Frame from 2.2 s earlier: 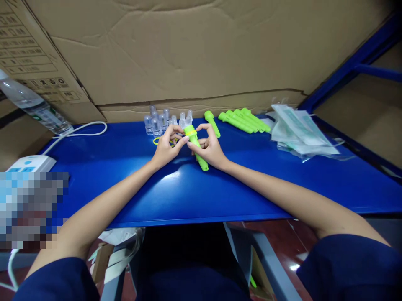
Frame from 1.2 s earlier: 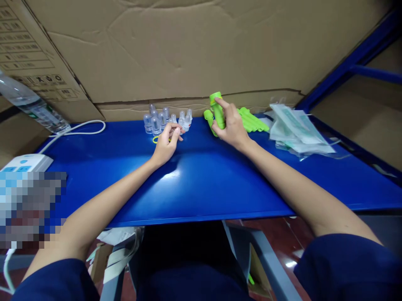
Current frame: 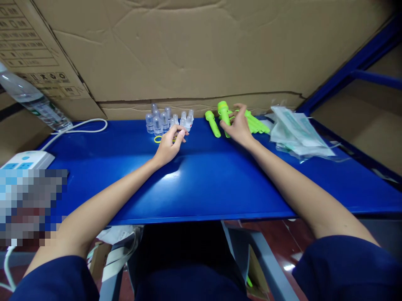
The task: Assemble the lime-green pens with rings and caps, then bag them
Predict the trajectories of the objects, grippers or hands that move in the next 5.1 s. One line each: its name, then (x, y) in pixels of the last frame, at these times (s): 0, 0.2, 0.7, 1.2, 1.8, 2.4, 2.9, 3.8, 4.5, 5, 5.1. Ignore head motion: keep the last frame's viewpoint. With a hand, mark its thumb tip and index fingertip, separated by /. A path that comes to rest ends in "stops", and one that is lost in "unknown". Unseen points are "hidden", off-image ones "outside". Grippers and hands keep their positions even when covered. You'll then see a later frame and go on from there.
lime-green pen: (235, 122) (235, 122) (235, 122) (235, 122) (235, 122) (235, 122) (230, 124) (200, 135) (212, 148) (206, 150) (203, 151)
yellow ring: hidden hidden hidden (175, 138) (175, 138) (175, 136) (177, 132) (177, 123) (188, 132) stops
left hand: (185, 130)/(186, 134) (186, 131)/(187, 135) (181, 128)/(181, 132) (172, 127)/(170, 124) (174, 138)/(178, 134) (177, 136)/(179, 133) (175, 130)/(177, 129) (178, 125)/(174, 122) (191, 137)/(185, 127) stops
right hand: (216, 120)/(229, 105) (214, 125)/(225, 112) (214, 127)/(221, 113) (213, 126)/(220, 115) (230, 115)/(234, 106) (235, 120)/(235, 117) (225, 127)/(229, 124) (197, 142)/(192, 132) (192, 149)/(189, 125) (191, 148)/(187, 131) (191, 148)/(188, 131)

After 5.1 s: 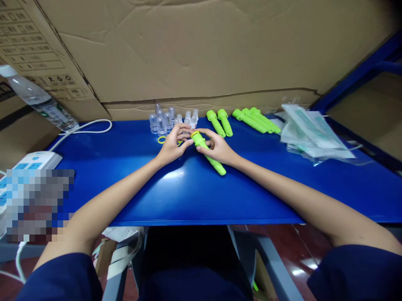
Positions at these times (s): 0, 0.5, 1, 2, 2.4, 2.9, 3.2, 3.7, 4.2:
left hand: (195, 140)/(190, 130) (195, 139)/(196, 131) (196, 140)/(197, 133) (190, 132)/(186, 130) (190, 132)/(185, 133) (194, 135)/(190, 132) (195, 137)/(191, 130) (197, 142)/(191, 132) (198, 143)/(192, 124)
right hand: (195, 149)/(192, 132) (195, 147)/(195, 132) (195, 146)/(196, 131) (192, 141)/(191, 129) (195, 140)/(188, 129) stops

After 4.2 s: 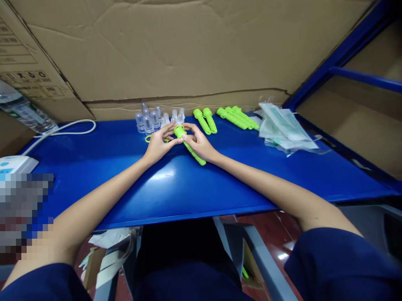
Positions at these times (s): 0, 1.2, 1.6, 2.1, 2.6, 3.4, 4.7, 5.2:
yellow ring: (178, 128) (178, 128) (178, 128) (179, 128) (180, 129) (184, 125) (187, 123) (187, 123)
left hand: (184, 141)/(178, 123) (184, 140)/(176, 124) (184, 139)/(172, 126) (186, 139)/(171, 128) (186, 138)/(173, 129) (188, 139)/(185, 121) (184, 144)/(185, 123) (185, 145)/(186, 126)
right hand: (181, 136)/(180, 126) (181, 136)/(179, 128) (181, 135)/(182, 130) (181, 134)/(183, 129) (181, 134)/(186, 131) (185, 130)/(190, 127) (188, 129)/(188, 124) (188, 129)/(191, 127)

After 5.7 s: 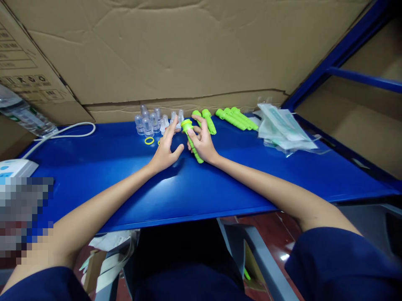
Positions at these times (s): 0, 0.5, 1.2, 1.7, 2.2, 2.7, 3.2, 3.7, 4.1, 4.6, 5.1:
lime-green pen: (192, 141) (193, 141) (193, 142) (190, 145) stops
yellow ring: (187, 124) (188, 124) (186, 125) (183, 129) (181, 132) stops
left hand: (183, 146)/(183, 119) (181, 145)/(188, 122) (182, 146)/(183, 121) (182, 139)/(179, 129) (179, 137)/(175, 132) (178, 138)/(175, 133) (178, 139)/(175, 134) (179, 137)/(177, 137) (179, 137)/(176, 134) (180, 138)/(178, 136) (182, 136)/(178, 138)
right hand: (187, 129)/(190, 122) (187, 129)/(192, 125) (187, 130)/(190, 126) (182, 136)/(189, 127) (180, 139)/(185, 128) (180, 144)/(185, 131) (179, 146)/(184, 133) (178, 145)/(184, 133) (179, 144)/(185, 132) (179, 145)/(186, 134) (179, 144)/(188, 131)

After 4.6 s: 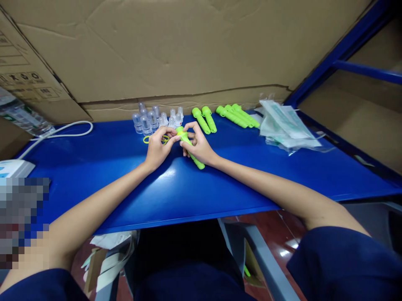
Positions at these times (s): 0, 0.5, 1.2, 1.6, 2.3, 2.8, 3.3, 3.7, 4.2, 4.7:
right hand: (178, 144)/(185, 133) (178, 142)/(187, 130) (178, 135)/(179, 134) (174, 143)/(179, 137) (175, 142)/(180, 137) (175, 142)/(180, 131) (176, 139)/(180, 131) stops

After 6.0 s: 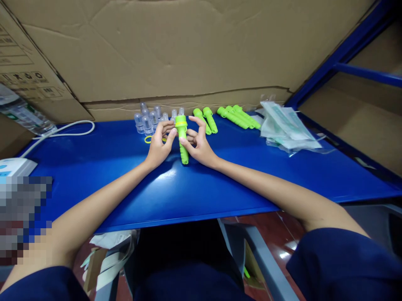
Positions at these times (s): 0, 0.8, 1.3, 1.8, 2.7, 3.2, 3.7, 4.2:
lime-green pen: (183, 140) (180, 134) (177, 131) (183, 131) (231, 103) (218, 117) stops
yellow ring: (181, 124) (176, 121) (177, 118) (181, 120) (230, 95) (214, 111) stops
left hand: (177, 131)/(175, 125) (174, 130)/(168, 119) (172, 132)/(171, 112) unknown
right hand: (179, 140)/(186, 122) (177, 144)/(179, 119) (176, 143)/(181, 113) (176, 143)/(185, 113) (226, 106)/(231, 104) (217, 122)/(220, 115) (228, 112)/(230, 113) (229, 121)/(234, 118)

